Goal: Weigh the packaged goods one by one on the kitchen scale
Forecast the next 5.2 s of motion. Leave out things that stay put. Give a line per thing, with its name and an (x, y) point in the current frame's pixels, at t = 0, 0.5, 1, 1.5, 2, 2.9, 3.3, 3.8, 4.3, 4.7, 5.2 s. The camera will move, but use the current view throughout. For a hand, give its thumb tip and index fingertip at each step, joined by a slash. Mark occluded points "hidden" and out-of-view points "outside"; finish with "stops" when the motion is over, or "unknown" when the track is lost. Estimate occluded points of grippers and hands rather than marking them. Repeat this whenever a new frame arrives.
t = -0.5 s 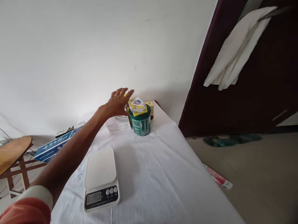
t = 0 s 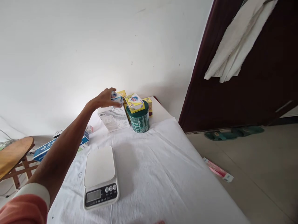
blue and white soap box: (116, 98) (93, 162) (83, 171) (89, 169) (58, 164) (54, 171) stops
yellow and white soap box: (135, 103) (135, 103) (135, 103) (135, 103) (135, 103) (135, 103) (135, 103) (135, 103) (127, 103) (105, 160) (99, 164)
left hand: (120, 105)/(115, 91) (100, 171)/(104, 142) (90, 160)/(89, 137) (84, 167)/(101, 156) (62, 173)/(63, 158) (89, 174)/(92, 168) (98, 175)/(99, 167) (120, 105)/(136, 92) (119, 111)/(124, 98) (104, 169)/(103, 159) (107, 169)/(105, 146)

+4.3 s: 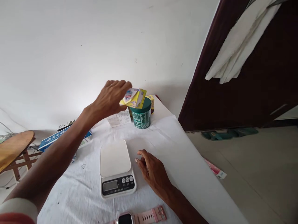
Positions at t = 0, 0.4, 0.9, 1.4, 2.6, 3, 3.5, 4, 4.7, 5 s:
yellow and white soap box: (133, 98) (111, 151) (109, 153) (81, 154) (58, 159) stops
white carton with grey stripe: (117, 119) (117, 119) (117, 119) (117, 119) (118, 112) (116, 113) (107, 144) (109, 144) (84, 136) (84, 136)
left hand: (124, 105)/(130, 93) (108, 160)/(107, 150) (111, 160)/(109, 139) (84, 161)/(82, 146) (115, 115)/(113, 98) (112, 115)/(108, 104) (100, 152)/(97, 128) (100, 159)/(98, 126) (79, 141)/(73, 126) (78, 141)/(73, 124)

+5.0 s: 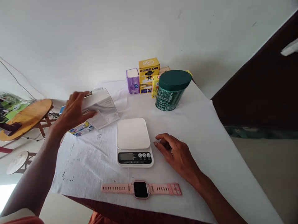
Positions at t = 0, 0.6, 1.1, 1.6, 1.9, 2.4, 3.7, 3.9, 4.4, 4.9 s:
pink smartwatch: (141, 190) (143, 199) (112, 169) (98, 160) (97, 155) (102, 151) outside outside outside outside
green lidded tub: (171, 90) (171, 90) (171, 90) (171, 90) (171, 92) (174, 95) (126, 125) (125, 125) (77, 133) (78, 134)
left hand: (97, 112)/(91, 94) (135, 204)/(143, 179) (95, 159)/(119, 170) (86, 137)/(102, 158) (84, 132)/(97, 153) (87, 139)/(100, 155) outside outside outside outside/(49, 223)
right hand: (157, 143)/(157, 143) (157, 197)/(154, 205) (143, 127)/(147, 124) (154, 104)/(181, 96) (153, 97)/(179, 89) (155, 95)/(186, 84) (113, 142)/(129, 114) (107, 135)/(124, 111) (60, 150)/(72, 125) (67, 152)/(77, 125)

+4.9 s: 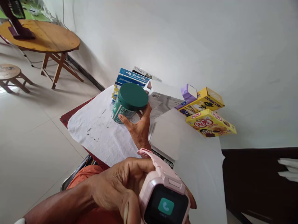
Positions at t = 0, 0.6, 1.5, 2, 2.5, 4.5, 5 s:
pink smartwatch: (166, 205) outside (182, 154) (180, 158) hidden hidden (157, 181)
yellow cream puff snack box: (210, 124) (210, 124) (218, 126) (222, 127) (206, 140) (123, 121) (123, 121)
left hand: (127, 210)/(177, 198) (220, 217)/(235, 219) (193, 144)/(200, 143) (181, 142)/(203, 156) unknown
right hand: (119, 115)/(144, 96) (195, 143)/(208, 139) unknown

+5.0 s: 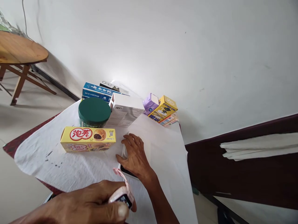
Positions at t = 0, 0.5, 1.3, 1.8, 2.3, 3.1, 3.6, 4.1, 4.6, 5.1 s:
pink smartwatch: (122, 199) (141, 201) (132, 186) stops
yellow water bottle box: (163, 109) (163, 109) (165, 108) (164, 106) (179, 112) (162, 135) (161, 135) (143, 128) (130, 123) (122, 123)
left hand: (127, 209)/(133, 214) outside/(131, 206) unknown
right hand: (118, 156)/(119, 144) (155, 139)/(155, 135) (164, 106)/(180, 105) (162, 103)/(177, 101) (175, 111)/(200, 108) (164, 144)/(196, 132) (157, 137)/(189, 128) (142, 133)/(167, 123) (124, 129)/(149, 117) (111, 128)/(139, 118)

